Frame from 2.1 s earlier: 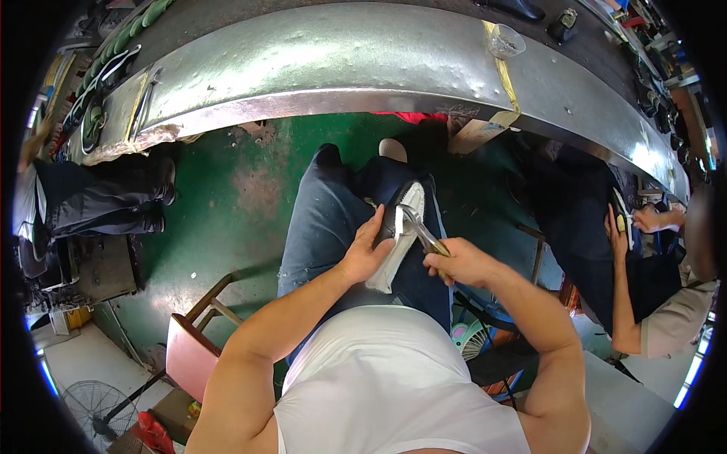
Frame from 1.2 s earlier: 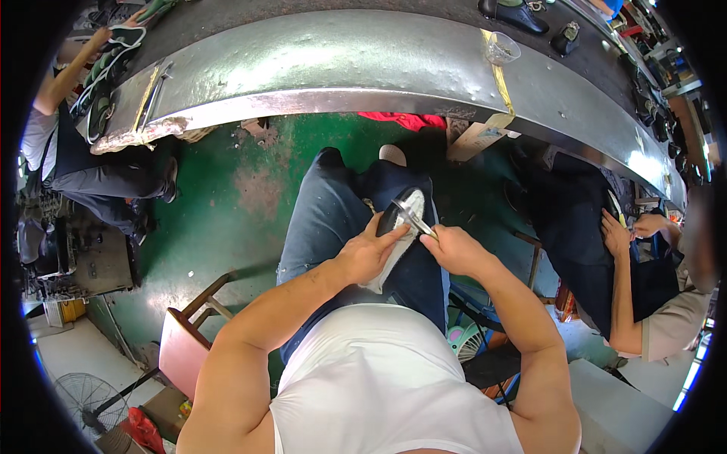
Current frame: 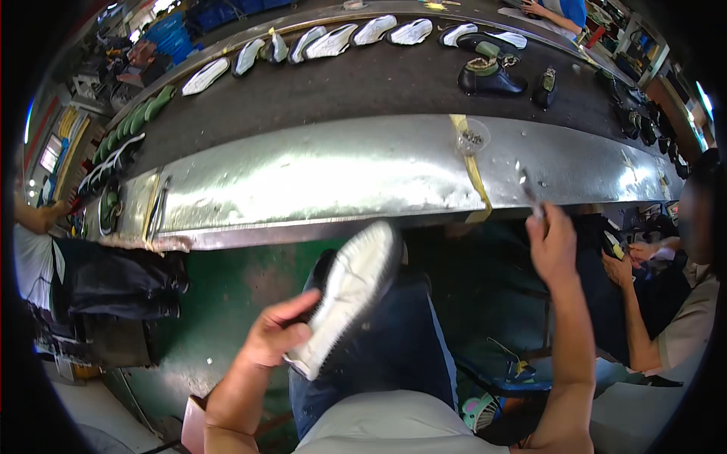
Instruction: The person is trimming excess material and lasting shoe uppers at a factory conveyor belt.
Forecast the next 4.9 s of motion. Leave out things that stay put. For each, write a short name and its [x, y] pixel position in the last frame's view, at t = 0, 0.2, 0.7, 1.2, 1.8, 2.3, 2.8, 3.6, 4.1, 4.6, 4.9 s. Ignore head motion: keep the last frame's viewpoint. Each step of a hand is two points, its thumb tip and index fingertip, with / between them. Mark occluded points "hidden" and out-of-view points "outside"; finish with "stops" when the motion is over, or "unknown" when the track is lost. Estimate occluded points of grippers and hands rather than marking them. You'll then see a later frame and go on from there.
metal lasting pliers: [532, 195] [543, 154] [535, 161] [537, 178] [524, 165] [496, 213] [414, 337] [374, 319] [373, 316] [374, 322] [406, 327]
black lace-up shoe on green last: [344, 297] [367, 124] [445, 65] [439, 74] stops
black strap shoe on green last: [410, 32] [410, 32] [410, 32] [418, 36] [292, 131] [269, 183] [320, 320] [352, 337] [354, 333] [353, 335] [345, 355]
black strap shoe on green last: [374, 31] [374, 31] [374, 31] [386, 26] [267, 118] [215, 174] stops
left hand: [308, 333]/[314, 292] [341, 138]/[345, 110] [431, 73]/[439, 69] [413, 39]/[391, 41] [248, 148]/[247, 152] [291, 168]/[276, 141] [318, 317]/[303, 268] [339, 308]/[337, 287] [338, 302]/[339, 283] [340, 299]/[339, 280] [354, 378]/[332, 331]
right hand: [529, 220]/[541, 203] [542, 172]/[557, 161] [538, 177]/[551, 169] [535, 192]/[551, 177] [528, 181]/[541, 169] [493, 229]/[502, 217] [413, 365]/[413, 355] [378, 346]/[383, 346] [378, 333]/[384, 340] [391, 346]/[396, 336] [389, 357]/[390, 339]

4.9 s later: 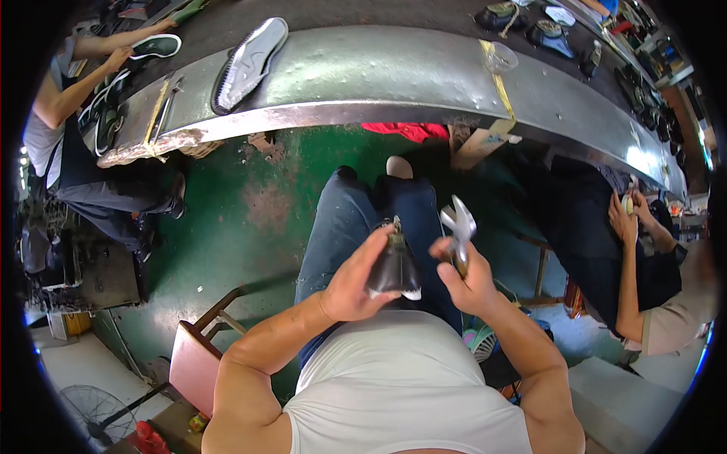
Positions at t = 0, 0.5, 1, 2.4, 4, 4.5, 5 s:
metal lasting pliers: [459, 236] [412, 235] [427, 191] [411, 270] [441, 250] [456, 259] [437, 261]
black strap shoe on green last: [394, 263] [392, 277] [396, 241] [403, 249] [407, 242] [393, 249] [415, 252]
left hand: [396, 294]/[387, 231] [401, 305]/[377, 250] [400, 268]/[371, 218] [370, 243]/[380, 242] [390, 280]/[380, 233] [415, 215]/[401, 205] [392, 256]/[394, 246]
right hand: [439, 269]/[440, 250] [403, 259]/[399, 242] [414, 214]/[413, 209] [429, 289]/[434, 281] [445, 274]/[448, 279] [456, 283]/[454, 278] [448, 285]/[450, 270]

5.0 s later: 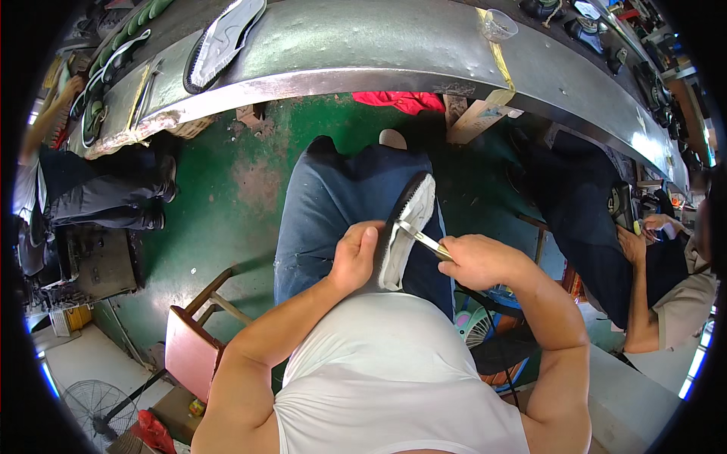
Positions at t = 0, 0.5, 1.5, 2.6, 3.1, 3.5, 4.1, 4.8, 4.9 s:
metal lasting pliers: [427, 241] [418, 231] [417, 206] [435, 226] [404, 223] [441, 228] [410, 212] [441, 215] [440, 211]
black strap shoe on green last: [404, 230] [397, 223] [398, 224] [362, 201] [362, 206] [365, 217] [366, 224] outside outside
left hand: [378, 235]/[382, 223] [387, 228]/[378, 202] [388, 238]/[387, 200] [332, 175]/[376, 181] [347, 191]/[360, 182] [352, 200]/[364, 194] [336, 195]/[379, 198] outside outside
right hand: [439, 267]/[442, 251] [429, 247]/[433, 239] [424, 220]/[434, 232] [426, 254]/[428, 248] [397, 242]/[403, 231] [411, 263]/[421, 255] [390, 245]/[399, 239] [426, 224]/[425, 238] [428, 220]/[426, 233]

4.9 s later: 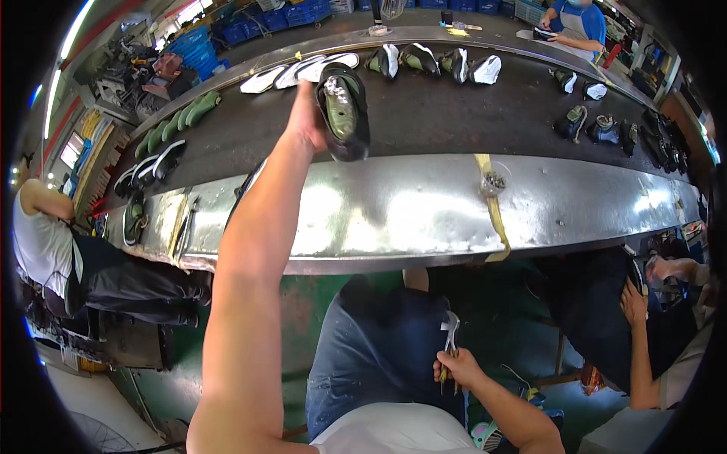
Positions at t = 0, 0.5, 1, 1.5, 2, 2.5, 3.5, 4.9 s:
metal lasting pliers: [449, 345] [450, 320] [449, 314] [445, 318] [440, 320] [434, 351] [400, 372] [444, 366]
black strap shoe on green last: [343, 111] [364, 110] [369, 109] [370, 110] [383, 116] stops
black strap shoe on green last: [249, 185] [249, 185] [249, 185] [249, 185] [249, 185] [265, 233] [375, 375] [368, 398]
left hand: [305, 80]/[354, 93] [360, 123]/[339, 103] [371, 114]/[353, 104] [384, 120]/[358, 118] [324, 139]/[301, 125] [275, 195]/[269, 178] [369, 350]/[369, 324] [381, 414]/[361, 396]
right hand: [437, 354]/[436, 365] [438, 330]/[436, 338] [440, 321]/[438, 329] [439, 339]/[436, 336] [435, 341]/[433, 332] [427, 368]/[425, 357] [402, 391]/[399, 394] [429, 391]/[430, 374]

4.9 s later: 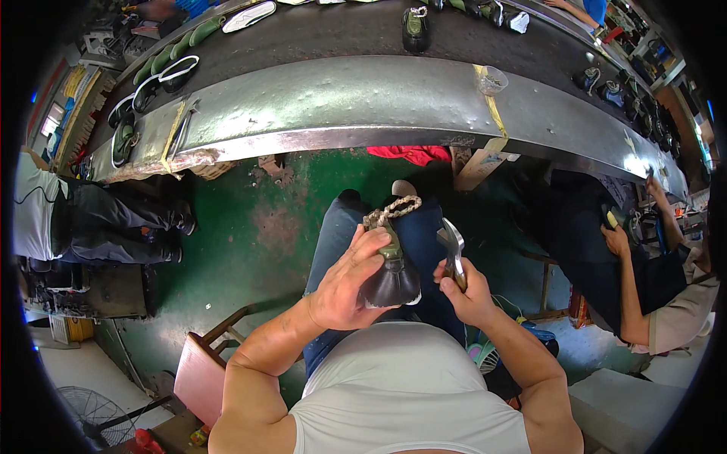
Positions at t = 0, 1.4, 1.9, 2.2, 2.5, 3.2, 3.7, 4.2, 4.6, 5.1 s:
metal lasting pliers: [454, 254] [417, 272] [420, 271] [428, 256] [436, 236] [417, 268] [460, 263] [439, 277] [441, 272] [439, 285]
black strap shoe on green last: [389, 267] [408, 264] [402, 256] [410, 248] [405, 251] [406, 253] [400, 239] [421, 261] [421, 263] [418, 253]
left hand: [397, 300]/[385, 256] [380, 259]/[393, 252] [377, 248]/[381, 247] [398, 257]/[393, 233] [403, 262]/[406, 232] [400, 289]/[381, 252] [419, 213]/[408, 198] [401, 277]/[400, 266] [404, 263]/[405, 250] [409, 285]/[403, 244]
right hand: [440, 282]/[440, 265] [441, 288]/[449, 278] [432, 291]/[437, 281] [436, 272]/[442, 268] [438, 261]/[444, 264] [425, 279]/[432, 284] [459, 283]/[457, 286] [454, 301]/[452, 292] [463, 296]/[472, 293] [459, 284]/[452, 277]

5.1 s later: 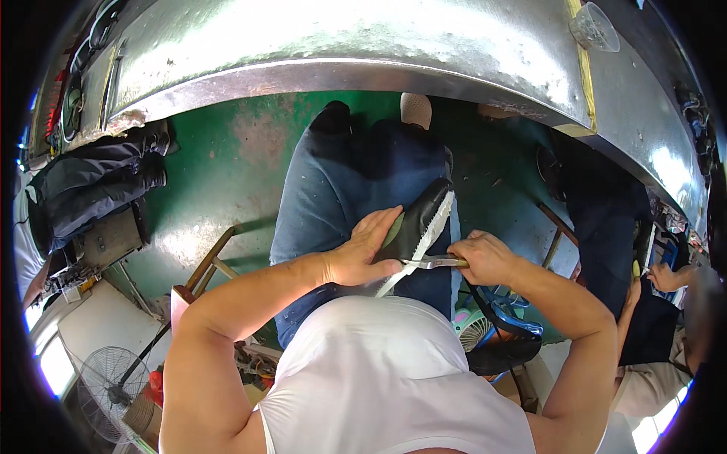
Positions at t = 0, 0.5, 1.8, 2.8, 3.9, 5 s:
metal lasting pliers: [435, 262] [441, 256] [442, 252] [478, 223] [452, 239] [431, 244]
left hand: [397, 270]/[398, 208] [406, 260]/[402, 199] [402, 243]/[420, 208] [399, 235]/[391, 188] [415, 237]/[413, 195] [411, 242]/[398, 195]
right hand: [459, 267]/[453, 256] [461, 272]/[463, 245] [438, 273]/[431, 274] [464, 247]/[470, 237] [467, 264]/[473, 253] [440, 265]/[452, 262]

